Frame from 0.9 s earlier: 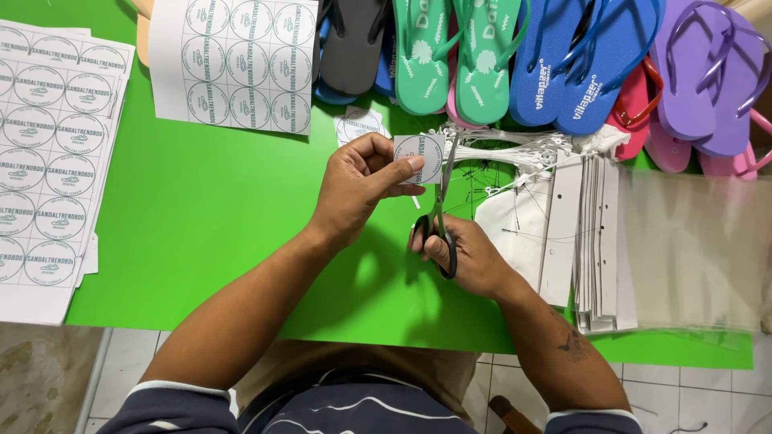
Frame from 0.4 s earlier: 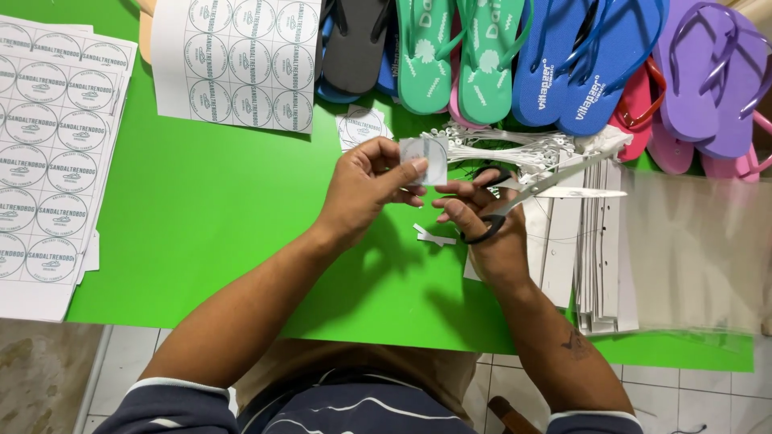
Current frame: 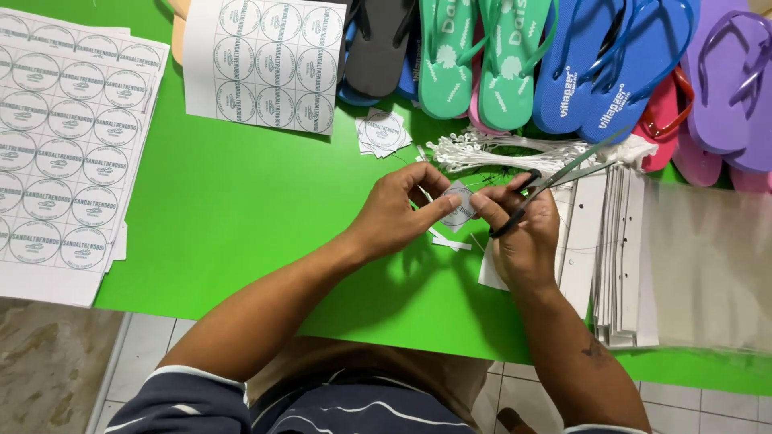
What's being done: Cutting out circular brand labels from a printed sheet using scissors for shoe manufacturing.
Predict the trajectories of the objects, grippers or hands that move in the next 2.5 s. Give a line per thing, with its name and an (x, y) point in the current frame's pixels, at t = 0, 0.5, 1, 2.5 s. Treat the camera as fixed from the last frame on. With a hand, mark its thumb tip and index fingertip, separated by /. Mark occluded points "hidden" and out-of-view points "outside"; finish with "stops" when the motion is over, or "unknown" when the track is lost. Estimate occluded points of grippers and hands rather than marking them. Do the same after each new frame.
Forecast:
black-handled scissors: (542, 186) (509, 175) (506, 174) (499, 175)
small paper label with round logo: (456, 206) (389, 126) stops
left hand: (457, 200)/(448, 192) (388, 105)/(385, 118) (386, 109)/(386, 117) (388, 125)/(370, 108)

